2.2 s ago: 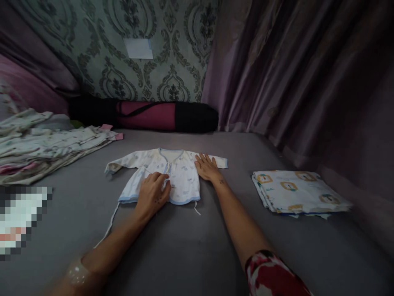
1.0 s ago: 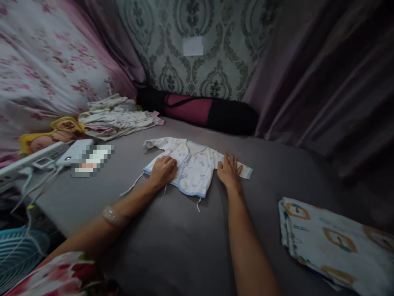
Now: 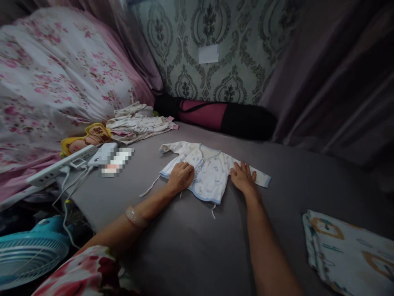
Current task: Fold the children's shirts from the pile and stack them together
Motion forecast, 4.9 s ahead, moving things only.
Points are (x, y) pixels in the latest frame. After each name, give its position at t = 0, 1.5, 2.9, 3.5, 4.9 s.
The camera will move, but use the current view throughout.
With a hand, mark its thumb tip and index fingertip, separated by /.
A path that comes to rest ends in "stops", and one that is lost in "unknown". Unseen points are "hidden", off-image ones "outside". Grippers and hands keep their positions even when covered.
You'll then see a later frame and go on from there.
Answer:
white baby shirt with blue trim: (202, 171) (198, 169) stops
right hand: (233, 169)/(235, 163) (192, 148)/(192, 144) (199, 153)/(197, 155) (193, 185)/(195, 177) (198, 170)/(193, 169)

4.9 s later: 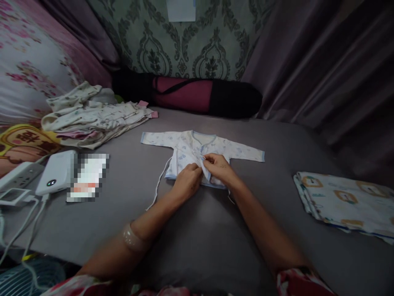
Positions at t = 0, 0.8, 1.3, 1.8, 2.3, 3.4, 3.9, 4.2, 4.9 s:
left hand: (200, 175)/(203, 178) (171, 167)/(169, 163) (174, 169)/(175, 161) (184, 180)/(185, 179) (185, 177)/(185, 180) (177, 166)/(175, 170) (168, 168)/(162, 171) (164, 172)/(159, 172) (192, 176)/(200, 173)
right hand: (203, 162)/(198, 162) (224, 166)/(222, 163) (222, 173)/(220, 173) (200, 144)/(200, 143) (202, 144)/(200, 142) (185, 141)/(190, 133) (175, 153)/(180, 142) (174, 154)/(179, 143) (231, 170)/(227, 168)

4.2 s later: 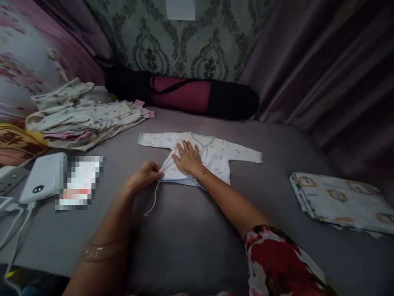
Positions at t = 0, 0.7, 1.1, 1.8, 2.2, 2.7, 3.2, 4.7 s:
left hand: (164, 174)/(159, 175) (193, 178)/(201, 175) (198, 174)/(203, 172) (198, 171)/(193, 175) (202, 177)/(197, 173) (199, 167)/(196, 166) (200, 147)/(197, 148) (209, 175)/(206, 162)
right hand: (173, 156)/(178, 144) (232, 171)/(227, 169) (227, 195)/(224, 179) (231, 193)/(226, 193) (223, 185)/(221, 183) (217, 188)/(215, 173) unknown

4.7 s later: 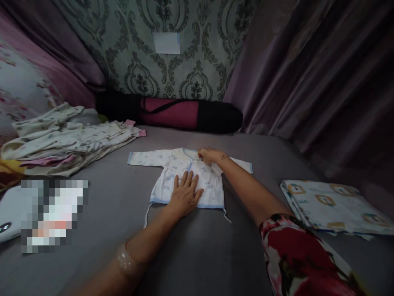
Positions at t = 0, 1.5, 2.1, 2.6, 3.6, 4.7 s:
left hand: (201, 190)/(198, 177) (199, 190)/(194, 175) (186, 182)/(190, 174) (189, 182)/(193, 175) (191, 184)/(194, 180) (222, 169)/(218, 158)
right hand: (206, 161)/(199, 159) (197, 158)/(198, 150) (193, 189)/(193, 174) (200, 220)/(189, 214) (249, 166)/(246, 163) (249, 160)/(249, 159)

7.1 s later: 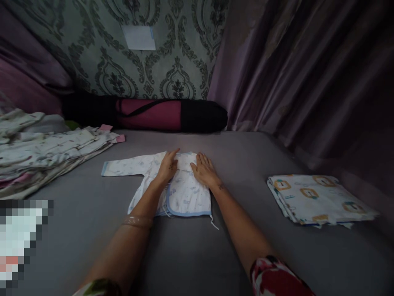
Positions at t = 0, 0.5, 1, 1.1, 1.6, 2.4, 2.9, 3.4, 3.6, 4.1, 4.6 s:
left hand: (175, 161)/(180, 149) (173, 162)/(176, 153) (163, 169)/(166, 162) (162, 170)/(163, 162) (152, 164)/(155, 160) (130, 165)/(133, 163) (111, 169)/(100, 169) (110, 165)/(110, 168) (105, 159)/(109, 158) (106, 154)/(113, 147) (118, 144)/(128, 140)
right hand: (192, 164)/(197, 155) (192, 164)/(197, 155) (186, 165)/(192, 155) (186, 165)/(192, 156) (170, 171)/(172, 161) (159, 168)/(166, 159) (152, 161)/(150, 161) (149, 162)/(150, 164) (148, 164)/(151, 162) (143, 172)/(153, 153) (163, 148)/(162, 148)

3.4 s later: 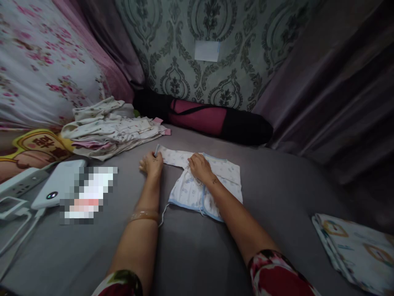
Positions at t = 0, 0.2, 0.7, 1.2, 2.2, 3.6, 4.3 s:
left hand: (159, 153)/(158, 155) (157, 147)/(159, 147) (160, 144)/(166, 139) (173, 138)/(180, 136) unknown
right hand: (189, 159)/(188, 161) (188, 160)/(189, 160) (181, 167)/(191, 152) (205, 150)/(202, 149) (220, 162)/(217, 163) (208, 171)/(208, 161) (211, 169)/(213, 161)

